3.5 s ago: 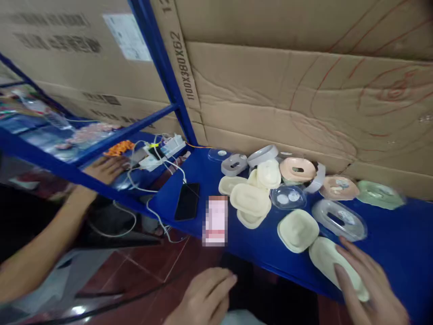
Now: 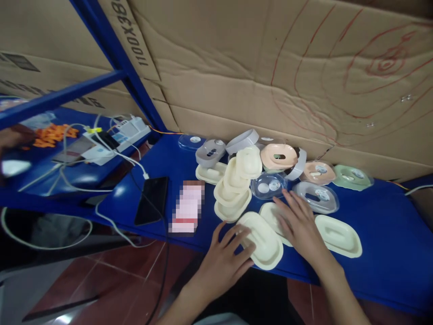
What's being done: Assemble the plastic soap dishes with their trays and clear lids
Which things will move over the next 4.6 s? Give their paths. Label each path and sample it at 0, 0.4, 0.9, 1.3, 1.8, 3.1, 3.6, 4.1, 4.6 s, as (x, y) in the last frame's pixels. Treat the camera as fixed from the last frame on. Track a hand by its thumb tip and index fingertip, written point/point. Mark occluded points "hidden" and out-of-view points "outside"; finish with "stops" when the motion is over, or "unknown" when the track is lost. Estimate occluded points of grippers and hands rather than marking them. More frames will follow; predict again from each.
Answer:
cream oval tray: (338, 236) (338, 236) (338, 236) (336, 234) (346, 230) (351, 231) stops
cream oval tray: (277, 221) (275, 222) (291, 222) (301, 222) stops
cream oval tray: (260, 240) (244, 243) (263, 223) (247, 235) (260, 226) (249, 229) hidden hidden hidden
pink soap dish: (279, 157) (279, 157) (279, 157) (279, 157) (279, 157) (273, 213) (257, 231) (250, 238) (251, 235)
clear lid with sticker: (269, 185) (269, 185) (269, 185) (269, 185) (269, 185) (269, 185) (269, 185) (274, 192) (276, 198)
left hand: (252, 261)/(255, 249) (240, 262)/(242, 253) (264, 239)/(266, 232) (241, 253)/(251, 249) (238, 216)/(242, 198) (239, 251)/(247, 241) (242, 248)/(251, 230) (240, 256)/(244, 236) (243, 255)/(243, 230)
right hand: (280, 217)/(274, 200) (278, 238)/(276, 221) (287, 246)/(282, 226) (331, 255)/(335, 234) (346, 241)/(348, 225) (280, 236)/(266, 222) (257, 255)/(242, 242) (281, 206)/(281, 186) (286, 207)/(286, 196)

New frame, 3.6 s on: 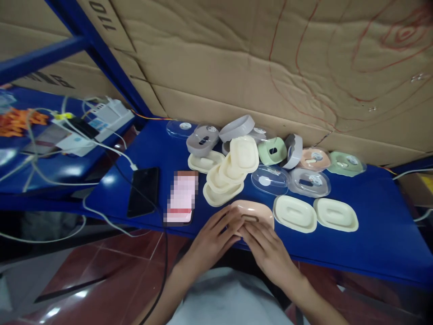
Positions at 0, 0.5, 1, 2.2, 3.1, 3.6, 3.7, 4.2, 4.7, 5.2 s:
cream oval tray: (295, 214) (295, 214) (295, 214) (295, 214) (302, 223) (305, 220) stops
pink soap dish: (252, 218) (246, 223) (247, 221) (244, 226) (245, 222) (255, 227) (290, 216) (369, 201) (371, 204) (371, 204)
clear lid with sticker: (271, 179) (270, 181) (271, 187) (245, 227) (245, 222) (257, 229) (296, 218) (373, 201) (376, 203) (376, 203)
left hand: (237, 235)/(246, 219) (236, 242)/(239, 224) (238, 240)/(238, 219) (233, 245)/(232, 216) (233, 240)/(235, 215) (238, 250)/(236, 221) (235, 240)/(234, 216) (265, 241)/(275, 231) (249, 236)/(261, 226) (256, 212)/(258, 212)
right hand: (252, 240)/(237, 229) (276, 194)/(276, 175) (281, 195)/(281, 185) (252, 244)/(240, 231) (288, 237)/(285, 219) (271, 242)/(266, 228) (309, 233)/(320, 220) (369, 216)/(393, 203) (311, 193)/(314, 175) (305, 196)/(306, 186)

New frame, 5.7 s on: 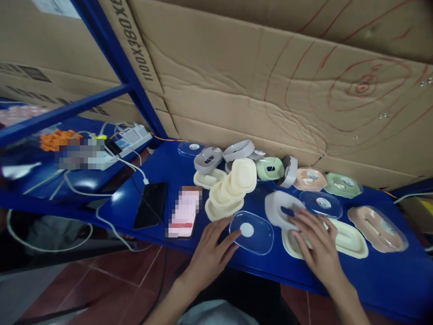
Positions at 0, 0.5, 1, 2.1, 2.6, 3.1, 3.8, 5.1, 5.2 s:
clear lid with sticker: (252, 232) (241, 222) (241, 222) (241, 222) (241, 222) (241, 222) (241, 222) (236, 225) (234, 227)
grey soap dish: (286, 210) (267, 242) (251, 230) (260, 212) (266, 219) (265, 226) (251, 213) (258, 215) (262, 214)
smartphone with lit screen: (185, 212) (184, 205) (178, 200) stops
left hand: (231, 240)/(237, 231) (187, 216)/(174, 200) (157, 223)/(145, 208) (191, 223)/(193, 207) (182, 228)/(185, 218) (212, 227)/(220, 215) (148, 212)/(151, 204) (223, 246)/(221, 239) (217, 244)/(218, 240)
right hand: (295, 232)/(290, 222) (276, 265)/(268, 252) (259, 252)/(252, 238) (265, 233)/(265, 222) (270, 244)/(271, 231) (268, 252)/(268, 237) (254, 237)/(251, 224) (266, 239)/(262, 226) (268, 239)/(265, 226)

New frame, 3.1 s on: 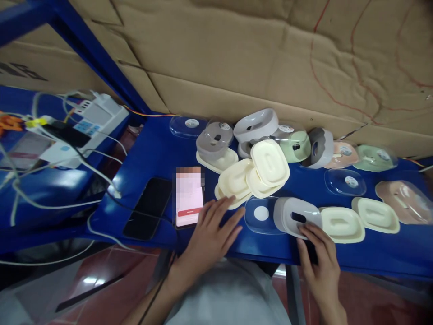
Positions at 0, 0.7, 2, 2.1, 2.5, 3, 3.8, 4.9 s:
clear lid with sticker: (265, 216) (265, 216) (261, 216) (260, 220) (274, 216) (294, 211) stops
grey soap dish: (298, 218) (282, 206) (292, 208) (297, 206) (279, 241) (280, 210) (243, 243) (247, 232)
cream oval tray: (232, 194) (232, 194) (232, 194) (232, 194) (231, 193) (224, 201) hidden hidden
left hand: (238, 226)/(245, 212) (155, 217)/(157, 209) (253, 244)/(250, 236) (247, 243)/(246, 238) (246, 213)/(252, 198) (213, 222)/(221, 217) (216, 260)/(228, 246) (227, 251)/(234, 234)
right hand: (302, 243)/(302, 228) (285, 230)/(283, 218) (301, 232)/(299, 221) (303, 231)/(301, 220) (289, 264)/(284, 258) (289, 233)/(287, 225) (253, 268)/(244, 265) (294, 237)/(291, 227)

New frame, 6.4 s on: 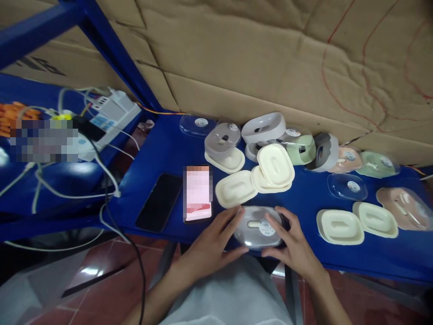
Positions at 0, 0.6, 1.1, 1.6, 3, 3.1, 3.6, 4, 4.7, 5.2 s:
clear lid with sticker: (259, 227) (257, 233) (263, 231) (285, 222) (388, 179) (393, 177) (390, 168) (391, 171) (394, 178) (394, 178)
grey soap dish: (257, 227) (256, 232) (262, 230) (284, 221) (385, 179) (390, 177) (387, 168) (388, 171) (390, 178) (390, 178)
cream oval tray: (236, 189) (236, 189) (236, 189) (236, 189) (236, 189) (236, 189) (236, 189) (236, 189) (245, 210) (249, 217)
green soap dish: (300, 149) (300, 149) (300, 149) (300, 149) (300, 149) (300, 149) (300, 149) (300, 149) (301, 149) (303, 163)
black smartphone: (159, 202) (159, 202) (163, 196) (165, 193) (163, 192) stops
left hand: (244, 248)/(244, 211) (214, 229)/(216, 205) (174, 200)/(156, 178) (173, 199)/(160, 181) (174, 197)/(158, 179) (175, 197)/(155, 176) (175, 193)/(149, 174) (219, 210)/(225, 194) (238, 225)/(246, 227) (244, 235)/(251, 236)
right hand: (261, 247)/(264, 217) (260, 251)/(253, 233) (269, 246)/(263, 226) (284, 238)/(293, 220) unknown

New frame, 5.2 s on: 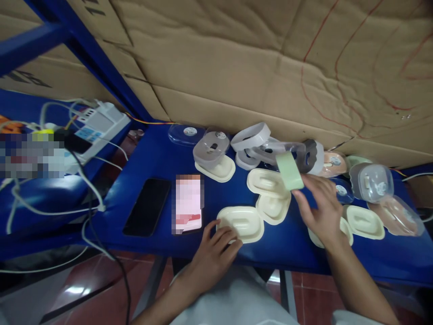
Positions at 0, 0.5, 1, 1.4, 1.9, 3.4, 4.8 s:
cream oval tray: (240, 225) (243, 233) (259, 228) (271, 225) (264, 221) hidden hidden
green soap dish: (289, 170) (243, 225) (246, 225) (246, 223) (240, 220) (244, 212) (247, 213)
clear lid with sticker: (274, 152) (274, 152) (274, 152) (274, 152) (274, 152) (270, 158) (243, 213)
cream oval tray: (273, 209) (273, 209) (273, 209) (287, 213) (285, 217) (284, 212) (284, 212)
left hand: (234, 244)/(241, 245) (220, 252)/(231, 241) (223, 248)/(235, 243) (224, 248)/(238, 241) (241, 239)/(249, 231) (232, 232)/(239, 216) (237, 236)/(240, 213)
right hand: (293, 192)/(293, 176) (237, 259)/(227, 249) (268, 241)/(267, 222) (288, 232)/(278, 219) (279, 232)/(274, 223) (272, 170)/(269, 147) (258, 238)/(247, 216)

